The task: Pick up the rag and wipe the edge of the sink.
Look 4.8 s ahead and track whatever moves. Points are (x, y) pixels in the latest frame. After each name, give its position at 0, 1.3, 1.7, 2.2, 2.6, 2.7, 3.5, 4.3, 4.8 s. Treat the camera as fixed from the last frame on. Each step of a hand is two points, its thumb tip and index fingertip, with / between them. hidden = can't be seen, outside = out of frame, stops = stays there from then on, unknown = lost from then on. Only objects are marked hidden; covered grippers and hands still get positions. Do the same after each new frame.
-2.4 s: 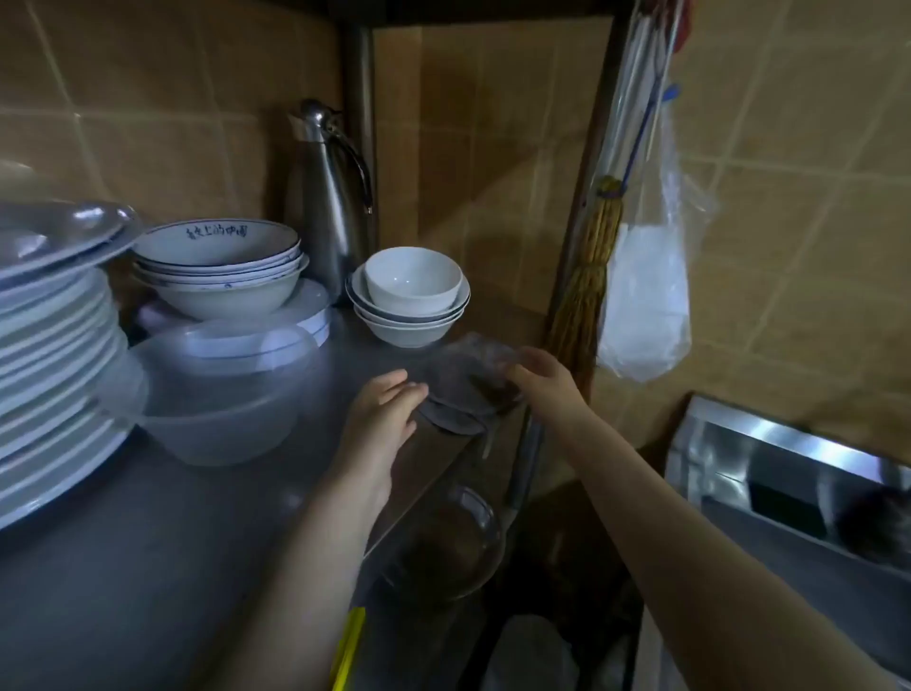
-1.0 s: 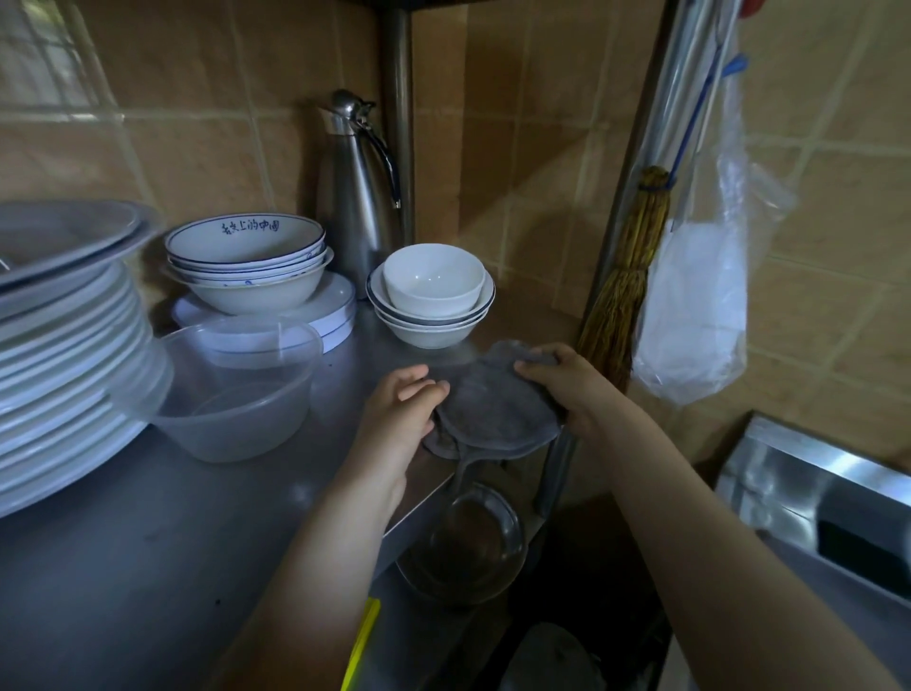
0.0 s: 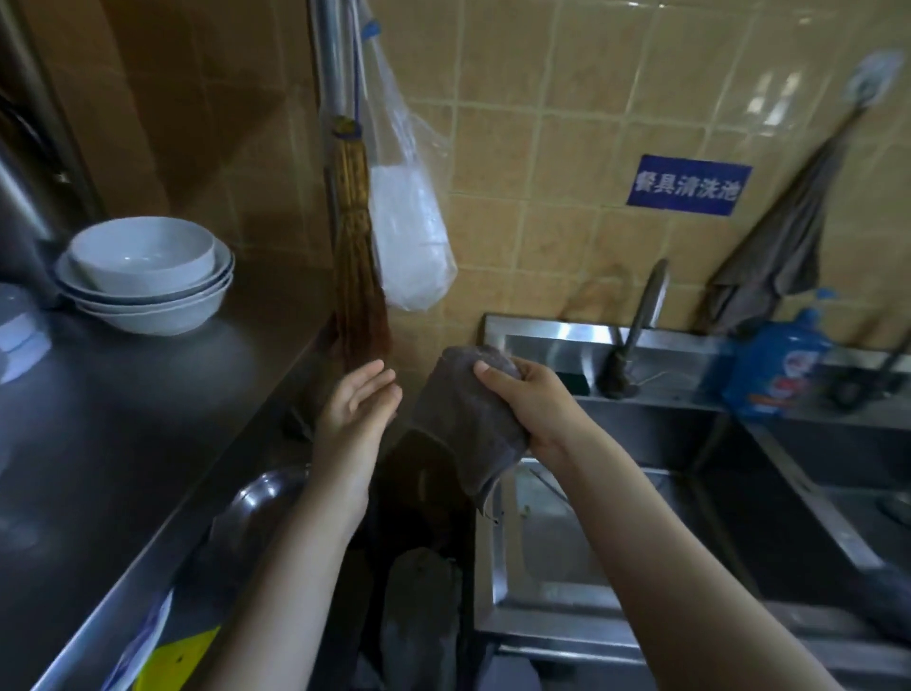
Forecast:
grey rag: (467, 420) (537, 598) (533, 595) (512, 591) (506, 592) (503, 589) (500, 569) (500, 540) (500, 500)
left hand: (396, 386)/(388, 361) (485, 561)/(480, 537) (485, 580)/(486, 559) (479, 576)/(479, 558) (480, 553)/(474, 539) (478, 546)/(474, 533) (474, 538)/(468, 525) (477, 535)/(472, 521) (479, 537)/(474, 520)
right hand: (473, 365)/(472, 370) (568, 566)/(587, 534) (557, 560)/(576, 529) (520, 596)/(517, 565) (510, 578)/(514, 554) (507, 577)/(511, 551) (500, 569)/(506, 544) (496, 541)/(504, 514) (499, 498)/(505, 478)

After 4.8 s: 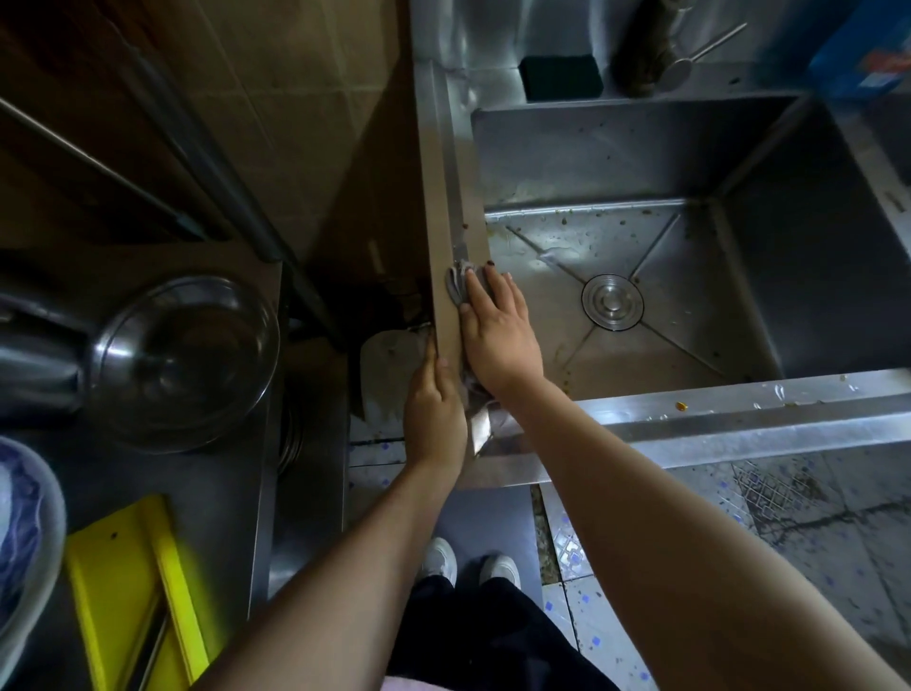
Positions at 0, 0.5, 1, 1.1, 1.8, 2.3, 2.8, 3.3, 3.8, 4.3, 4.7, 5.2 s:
grey rag: (467, 299) (454, 334) (445, 286) (446, 300) (451, 291) (457, 340) (451, 281) (456, 322) (453, 280) (456, 281) (445, 211) (442, 154)
left hand: (442, 360)/(433, 333) (438, 354)/(455, 351) (439, 359)/(436, 338) (438, 358)/(435, 335) (436, 356)/(432, 333) (435, 356)/(443, 341) (438, 357)/(433, 334) (441, 355)/(440, 330) (437, 356)/(438, 343) (421, 303)/(423, 306) (418, 219)/(435, 242) (419, 216)/(428, 246)
right hand: (465, 299)/(471, 264) (442, 350)/(436, 310) (444, 288)/(440, 251) (446, 304)/(444, 266) (449, 295)/(447, 261) (451, 347)/(445, 310) (451, 281)/(451, 250) (452, 327)/(453, 290) (449, 286)/(448, 250) (451, 291)/(448, 253) (442, 222)/(445, 188) (443, 158)/(446, 130)

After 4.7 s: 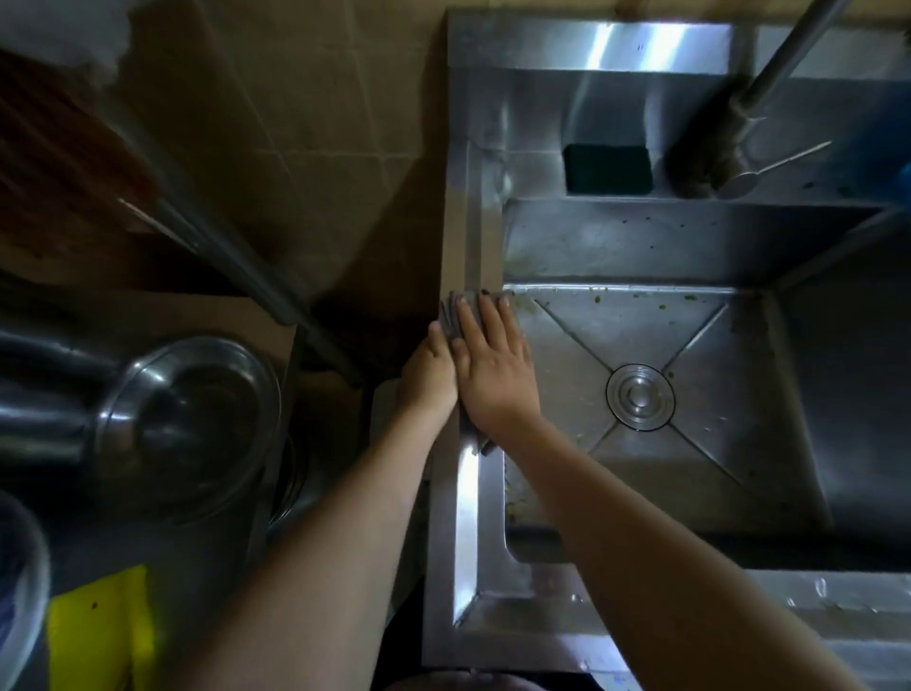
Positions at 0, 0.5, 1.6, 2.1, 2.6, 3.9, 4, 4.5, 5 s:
grey rag: (460, 322) (466, 253) (461, 257) (454, 262) (459, 264) (458, 265) (456, 250) (484, 309) (505, 275)
left hand: (431, 324)/(450, 339) (432, 321)/(441, 342) (433, 319)/(445, 347) (433, 318)/(453, 347) (432, 317)/(448, 340) (429, 317)/(441, 338) (428, 319)/(439, 337) (430, 316)/(437, 336) (433, 249)/(431, 251)
right hand: (455, 337)/(463, 295) (466, 260)/(473, 225) (458, 270)/(465, 238) (451, 276)/(448, 243) (455, 276)/(460, 243) (455, 276)/(455, 242) (458, 259)/(459, 225) (470, 320)/(489, 283) (508, 242)/(520, 210)

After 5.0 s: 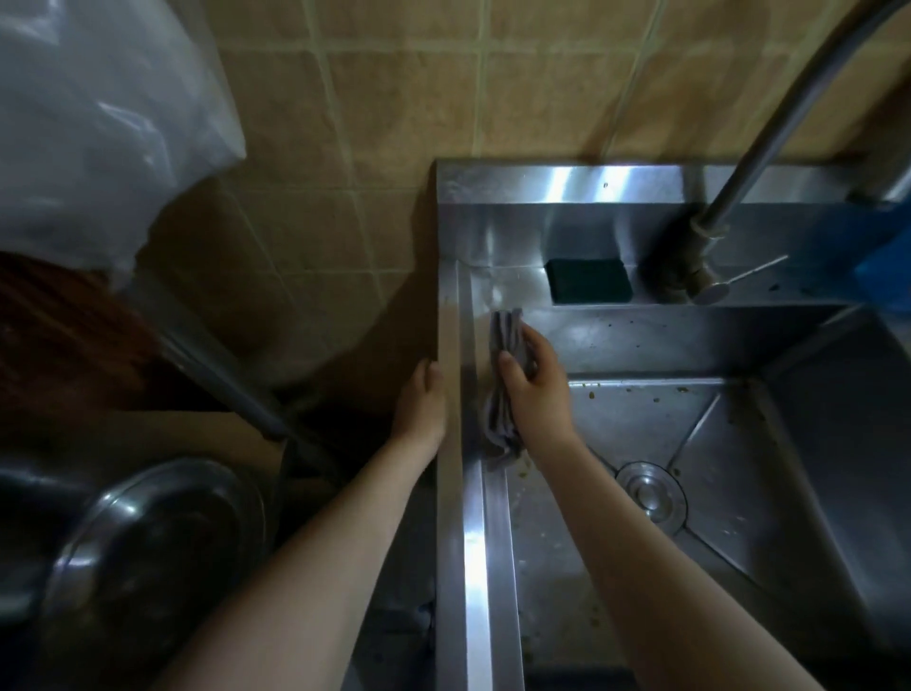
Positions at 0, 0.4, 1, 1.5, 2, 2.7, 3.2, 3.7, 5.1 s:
grey rag: (503, 385) (453, 310) (461, 288) (468, 299) (509, 277) (481, 285) (516, 276) (462, 298) (536, 513)
left hand: (428, 360)/(426, 359) (441, 325)/(446, 318) (439, 328)/(430, 320) (441, 325)/(431, 320) (441, 324)/(431, 317) (441, 324)/(431, 319) (441, 324)/(431, 320) (438, 327)/(432, 319) (443, 375)/(442, 371)
right hand: (503, 354)/(512, 323) (453, 319)/(456, 293) (463, 296)/(470, 273) (468, 311)/(476, 286) (508, 285)/(522, 262) (486, 290)/(491, 266) (519, 281)/(532, 260) (465, 308)/(465, 284) (531, 445)/(520, 445)

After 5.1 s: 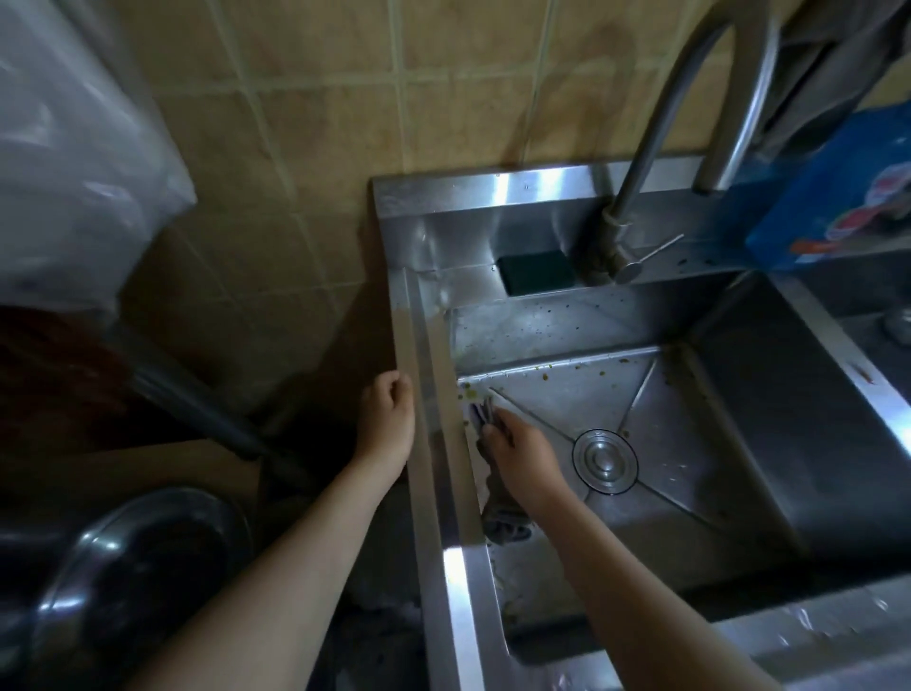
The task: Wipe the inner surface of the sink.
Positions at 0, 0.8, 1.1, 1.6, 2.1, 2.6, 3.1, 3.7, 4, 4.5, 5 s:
grey rag: (498, 484) (604, 556) outside outside outside outside outside outside outside (673, 687) outside
left hand: (402, 375)/(401, 371) (427, 499)/(421, 477) outside/(510, 675) outside outside outside outside/(476, 645) outside/(481, 649) outside/(476, 649) outside/(477, 645) (474, 686)/(477, 638)
right hand: (487, 426)/(478, 427) (623, 460)/(603, 460) (774, 596)/(732, 596) outside outside outside/(574, 689) outside (658, 678)/(656, 634) outside (686, 660)/(681, 612) outside/(536, 650)

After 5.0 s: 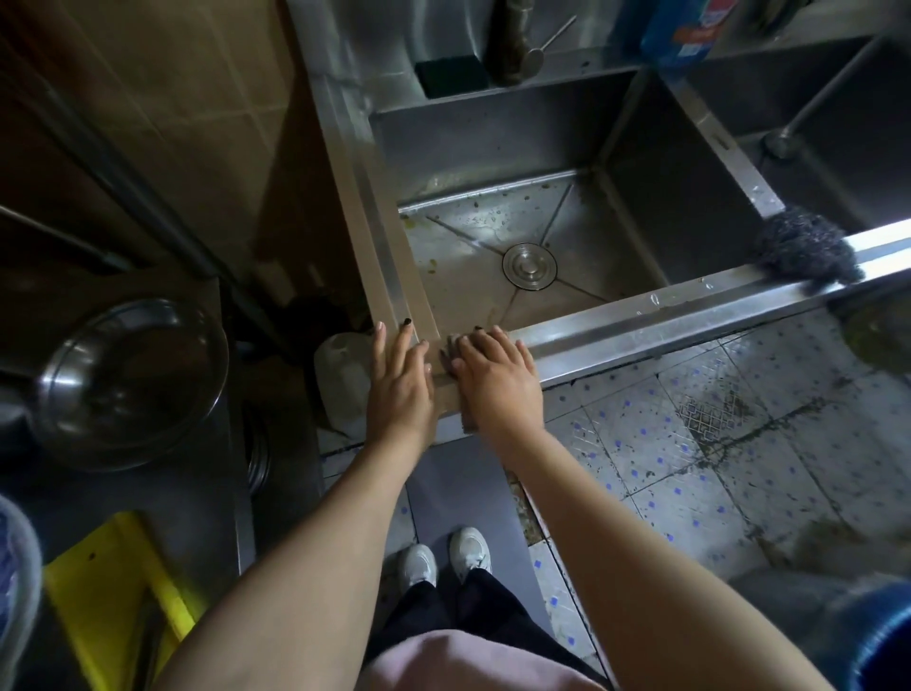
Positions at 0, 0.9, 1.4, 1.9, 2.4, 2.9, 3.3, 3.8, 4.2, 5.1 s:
grey rag: (455, 363) (496, 363) (596, 328) (689, 302) (642, 309) (670, 314) (629, 317) (710, 304) (644, 312) (657, 315)
left hand: (416, 358)/(418, 337) (442, 358)/(425, 326) (549, 331)/(526, 307) (616, 308)/(597, 302) (606, 313)/(584, 312) stops
right hand: (456, 359)/(463, 341) (496, 357)/(503, 330) (603, 323)/(603, 299) (699, 290)/(695, 269) (646, 311)/(648, 291) (672, 274)/(671, 257) (634, 308)/(633, 281) (726, 277)/(728, 258) (651, 308)/(651, 282) (663, 308)/(667, 285)

